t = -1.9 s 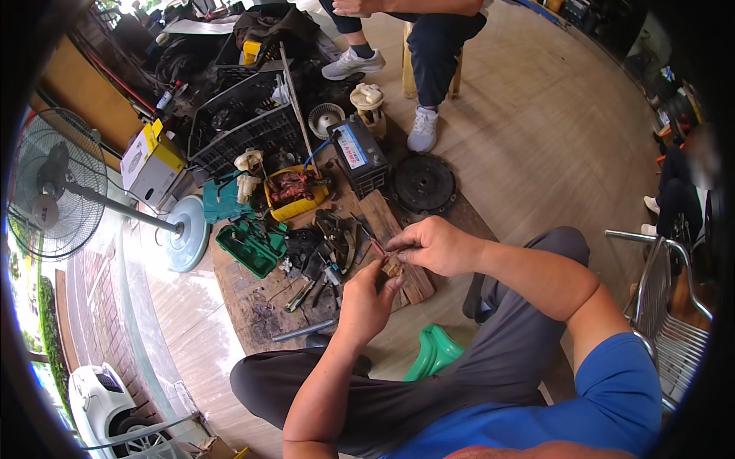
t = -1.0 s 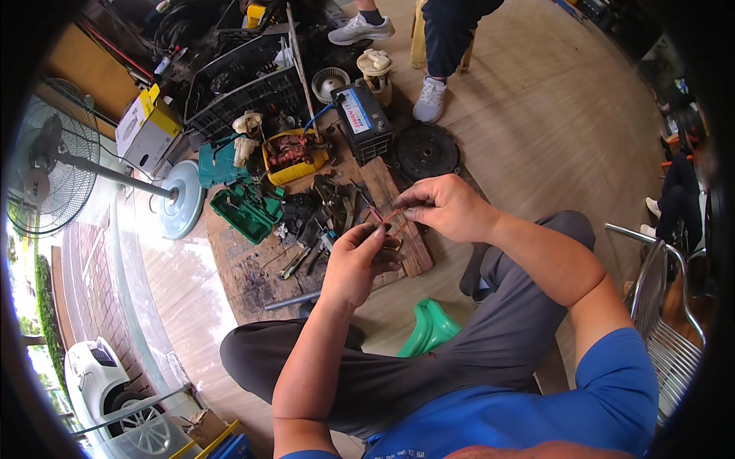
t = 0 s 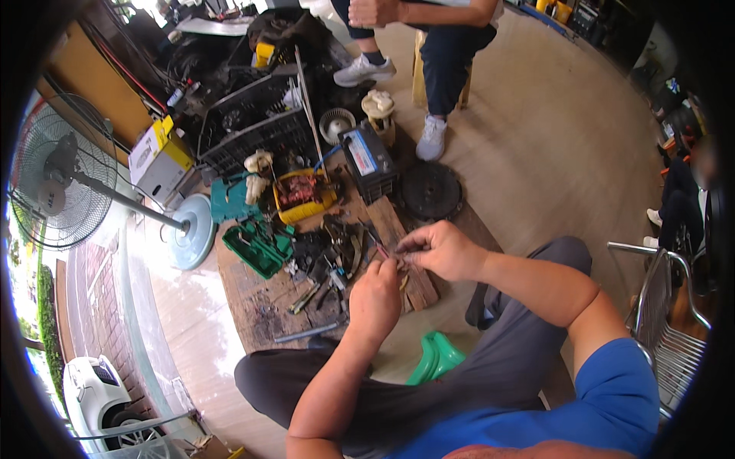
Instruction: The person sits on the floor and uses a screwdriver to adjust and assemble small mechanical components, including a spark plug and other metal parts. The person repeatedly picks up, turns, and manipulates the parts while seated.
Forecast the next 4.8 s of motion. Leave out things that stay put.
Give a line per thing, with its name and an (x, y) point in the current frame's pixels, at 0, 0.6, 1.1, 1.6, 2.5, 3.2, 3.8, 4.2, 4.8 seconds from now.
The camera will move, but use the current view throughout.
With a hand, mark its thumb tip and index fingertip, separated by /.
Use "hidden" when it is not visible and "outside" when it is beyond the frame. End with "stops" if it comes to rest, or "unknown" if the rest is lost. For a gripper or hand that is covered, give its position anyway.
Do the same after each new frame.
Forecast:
thin metal screwdriver: (401, 255) hidden hidden hidden (402, 275) (401, 274) (400, 273) hidden hidden
small connector part with red wire: (395, 260) (400, 273) (400, 274) (400, 275) (394, 282) (391, 279) (391, 279) (402, 281) (401, 278)
left hand: (399, 280)/(394, 267) (393, 288)/(393, 280) (389, 288)/(391, 285) (388, 292)/(392, 282) (395, 288)/(393, 283) (383, 293)/(385, 288) (387, 292)/(386, 287) (390, 297)/(396, 286) (387, 293)/(393, 286)
right hand: (404, 257)/(398, 252) (422, 272)/(419, 267) (422, 271)/(420, 268) (422, 274)/(419, 272) (424, 268)/(422, 265) (424, 268)/(423, 264) (418, 269)/(422, 266) (417, 281)/(419, 276) (411, 282)/(418, 276)

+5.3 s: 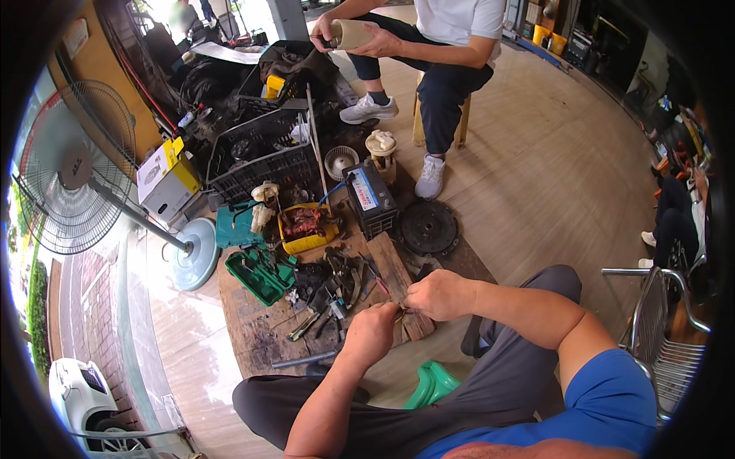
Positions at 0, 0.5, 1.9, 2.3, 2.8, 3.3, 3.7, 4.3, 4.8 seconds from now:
small connector part with red wire: (401, 309) (399, 302) (393, 300) (410, 316) (375, 297) (397, 304) (393, 302) (393, 299) (395, 305)
left hand: (391, 320)/(395, 315) (387, 312)/(392, 305) (389, 303)/(392, 306) (403, 323)/(409, 316) (377, 294)/(383, 297) (396, 304)/(398, 305) (396, 307)/(399, 306) (393, 305)/(389, 303) (398, 308)/(400, 309)
right hand: (416, 312)/(416, 308) (410, 305)/(411, 297) (418, 296)/(412, 289) (415, 297)/(410, 292) (413, 305)/(417, 301) (416, 307)/(404, 284) (402, 303)/(402, 300) (396, 293)/(395, 296) (397, 296)/(396, 298)

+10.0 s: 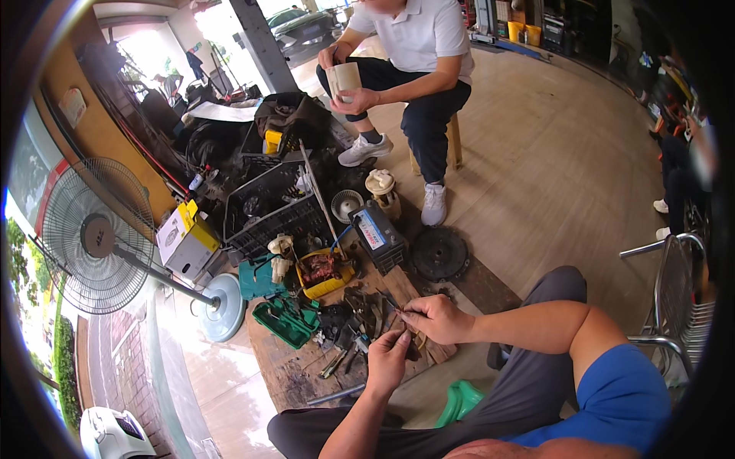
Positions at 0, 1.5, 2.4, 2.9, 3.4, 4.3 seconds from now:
thin metal screwdriver: (404, 317) (405, 321) (405, 334) (401, 338) stops
small connector part with red wire: (407, 330) (408, 321) (406, 338) (401, 346) (397, 346) (392, 346)
left hand: (408, 334)/(414, 336) (408, 331)/(417, 335) (396, 333)/(410, 318) (392, 333)/(394, 333) (385, 330)/(398, 327) (385, 328)/(386, 327)
right hand: (405, 317)/(404, 317) (407, 316)/(402, 324) (409, 339)/(406, 351) (400, 346)/(406, 350) stops

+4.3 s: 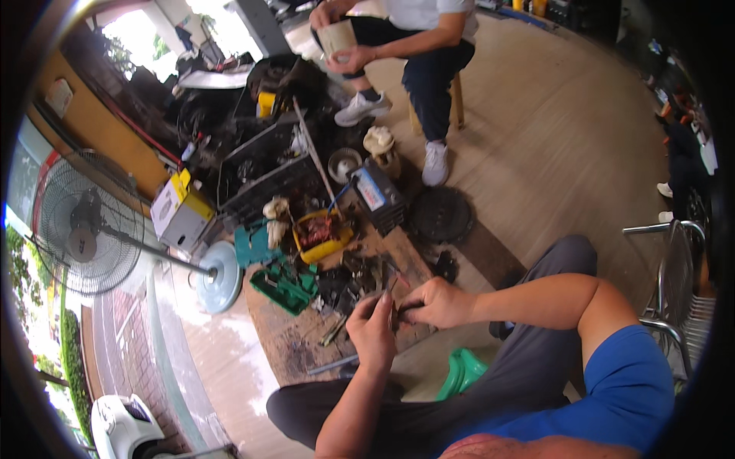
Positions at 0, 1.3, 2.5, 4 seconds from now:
right hand: (406, 318)/(403, 316) (401, 307)/(394, 303) (403, 312)/(401, 308) (407, 301)/(403, 304)

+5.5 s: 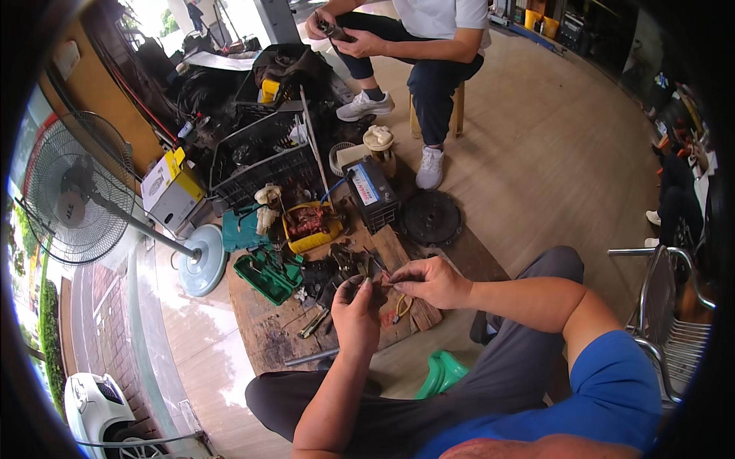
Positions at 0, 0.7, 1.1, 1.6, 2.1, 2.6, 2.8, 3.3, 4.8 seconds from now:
thin metal screwdriver: (390, 282) (404, 276) (403, 280) (403, 282) (402, 282) (404, 276) (404, 277) (402, 281) (414, 273)
left hand: (366, 282)/(365, 280) (377, 285)/(381, 289) (375, 281)/(384, 291) (377, 282)/(386, 297) (377, 282)/(385, 298) (389, 290)/(387, 287) (386, 291)/(383, 292) (383, 285)/(392, 299) (391, 286)/(397, 291)
right hand: (398, 287)/(391, 283) (408, 283)/(405, 274) (406, 283)/(405, 275) (412, 286)/(404, 276) (416, 285)/(409, 277) (410, 278)/(409, 270) (411, 280)/(410, 272) (417, 282)/(410, 274) (417, 282)/(415, 272)

